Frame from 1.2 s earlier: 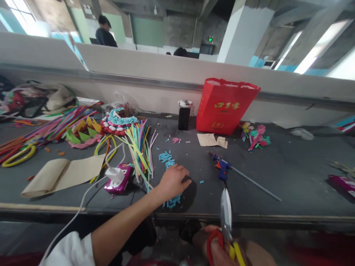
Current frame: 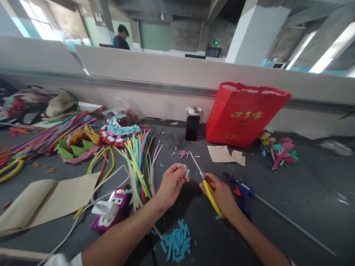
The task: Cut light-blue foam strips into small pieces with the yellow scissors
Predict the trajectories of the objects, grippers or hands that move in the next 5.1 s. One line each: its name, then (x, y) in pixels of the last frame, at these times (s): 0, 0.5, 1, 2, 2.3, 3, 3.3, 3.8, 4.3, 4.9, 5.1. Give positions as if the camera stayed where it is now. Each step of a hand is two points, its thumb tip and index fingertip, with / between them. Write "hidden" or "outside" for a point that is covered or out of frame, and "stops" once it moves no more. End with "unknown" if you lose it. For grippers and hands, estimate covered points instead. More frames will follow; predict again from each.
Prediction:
yellow and red handled scissors: (206, 185) (212, 183) (210, 184) (213, 191) (216, 189) (217, 212) (209, 211) stops
small light-blue foam piece: (187, 171) (194, 175) (201, 186) (200, 193) (202, 191) (194, 176) stops
left hand: (188, 170)/(185, 169) (196, 179)/(194, 177) (201, 190)/(203, 183) (204, 198)/(198, 198) (207, 195)/(204, 196) (196, 181)/(194, 181) (196, 180)/(194, 182) (196, 182)/(196, 184) (197, 182)/(195, 185) (195, 183)/(195, 187) (195, 183)/(194, 188)
right hand: (202, 184)/(202, 177) (205, 181)/(206, 173) (202, 186)/(203, 174) (205, 188)/(203, 179) (206, 187)/(205, 178) (211, 210)/(218, 196) (210, 212)/(211, 199) (213, 214)/(211, 199) (216, 216)/(212, 200) (217, 217)/(212, 200) (218, 218)/(211, 199)

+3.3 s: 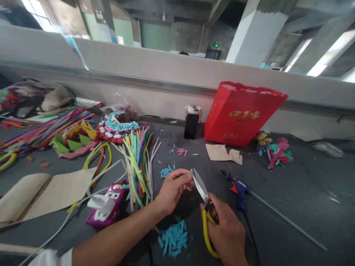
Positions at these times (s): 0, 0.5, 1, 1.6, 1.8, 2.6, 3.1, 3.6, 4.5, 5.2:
left hand: (193, 175)/(192, 177) (194, 177)/(193, 179) (194, 177)/(193, 180) (193, 178)/(192, 182) (193, 179)/(191, 184) stops
right hand: (206, 208)/(208, 195) (209, 210)/(208, 195) (212, 212)/(209, 196) (214, 213)/(209, 195) (215, 213)/(208, 195) (213, 212)/(208, 196) (213, 212)/(208, 196) (215, 214)/(208, 198) stops

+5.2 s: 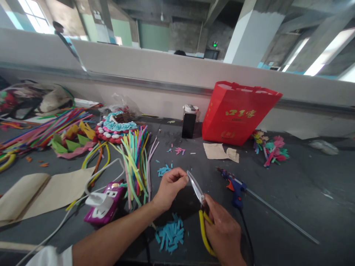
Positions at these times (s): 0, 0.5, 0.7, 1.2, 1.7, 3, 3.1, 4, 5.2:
yellow and red handled scissors: (203, 207) (220, 200) (218, 199) (221, 198) (216, 197) (217, 198) (218, 198) (213, 204) (201, 207)
small light-blue foam piece: (187, 173) (196, 182) (201, 188) (203, 190) (204, 190) hidden hidden (190, 172) (187, 169)
left hand: (188, 178)/(186, 183) (196, 185)/(194, 189) (200, 190)/(201, 195) (202, 196)/(208, 195) (204, 194)/(207, 194) (201, 197)/(198, 201) (201, 197)/(199, 199) (191, 177)/(190, 177) (188, 174)/(186, 176)
right hand: (210, 211)/(204, 197) (206, 196)/(210, 185) (204, 193)/(209, 182) (207, 191)/(211, 182) (207, 193)/(206, 184) (206, 194)/(210, 186) (208, 194)/(211, 186) (204, 199)/(211, 188) (199, 205)/(201, 194)

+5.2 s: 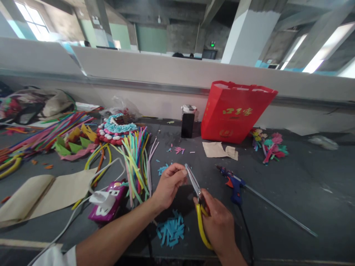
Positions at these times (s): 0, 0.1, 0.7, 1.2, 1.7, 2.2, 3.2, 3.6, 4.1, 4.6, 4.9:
yellow and red handled scissors: (200, 203) (200, 203) (200, 203) (201, 201) (201, 200) (202, 201) (221, 198) (232, 206) (245, 210) (208, 202) (198, 199)
small light-blue foam piece: (186, 166) (186, 166) (185, 166) (186, 168) (185, 169) (186, 169) (174, 167) hidden hidden hidden hidden
small light-blue foam piece: (199, 189) (199, 189) (199, 189) (199, 189) (199, 189) (199, 189) (199, 189) (199, 189) (202, 188) (193, 167) (180, 166)
left hand: (187, 172)/(185, 173) (187, 172)/(185, 173) (186, 171)/(184, 173) (186, 172)/(184, 176) (186, 173)/(183, 177) (186, 174)/(183, 178) (172, 172)/(173, 174) (172, 181)/(176, 180) (198, 191)/(200, 193) (194, 174)/(192, 175) (183, 172)/(180, 172)
right hand: (199, 201)/(200, 191) (198, 202)/(200, 191) (198, 200)/(200, 191) (200, 200)/(203, 191) (203, 200)/(204, 189) (204, 201)/(205, 191) (215, 193)/(219, 186) (224, 201)/(226, 192) (238, 206)/(238, 196) (207, 200)/(209, 188) (198, 196)/(198, 186)

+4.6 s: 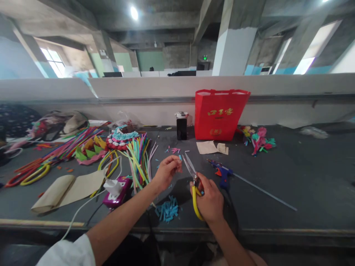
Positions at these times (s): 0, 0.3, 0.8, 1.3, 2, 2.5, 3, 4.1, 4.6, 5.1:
yellow and red handled scissors: (195, 185) (189, 185) (189, 187) (189, 186) (192, 186) (202, 183) (200, 183) (189, 185) stops
small light-blue foam piece: (180, 157) (171, 158) (173, 159) (174, 159) (172, 161) (184, 184) (183, 185) (172, 159) stops
left hand: (181, 162)/(180, 164) (173, 162)/(172, 163) (175, 164)/(173, 165) (176, 165)/(174, 165) (174, 165)/(173, 165) (184, 189)/(184, 186) (181, 187)/(183, 185) (173, 162)/(172, 163) stops
right hand: (194, 183)/(196, 174) (189, 182)/(189, 175) (191, 185)/(190, 178) (193, 185)/(190, 179) (192, 185)/(193, 179) (189, 181)/(196, 172) (188, 182)/(189, 177) (187, 185)/(190, 177) (185, 186)/(189, 179) (186, 186)/(189, 180)

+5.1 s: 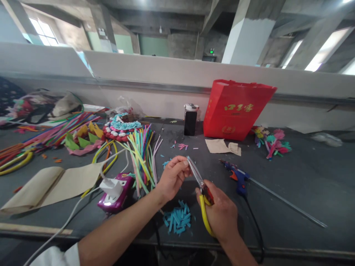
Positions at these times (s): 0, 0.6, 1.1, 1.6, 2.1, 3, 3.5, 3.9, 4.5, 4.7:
yellow and red handled scissors: (203, 192) (209, 192) (226, 193) (227, 193) (223, 192) (204, 194) stops
small light-blue foam piece: (188, 159) (190, 163) (203, 186) (206, 188) (205, 185) (190, 162) stops
left hand: (190, 162)/(187, 165) (191, 166)/(189, 168) (201, 188)/(201, 188) (205, 188)/(204, 188) (206, 190)/(203, 189) (191, 165)/(189, 166) stops
right hand: (200, 191)/(202, 182) (203, 189)/(206, 183) (209, 188)/(215, 176) (211, 186)/(216, 180) (210, 186)/(213, 180) (200, 192)/(204, 182) (202, 193)/(203, 184) stops

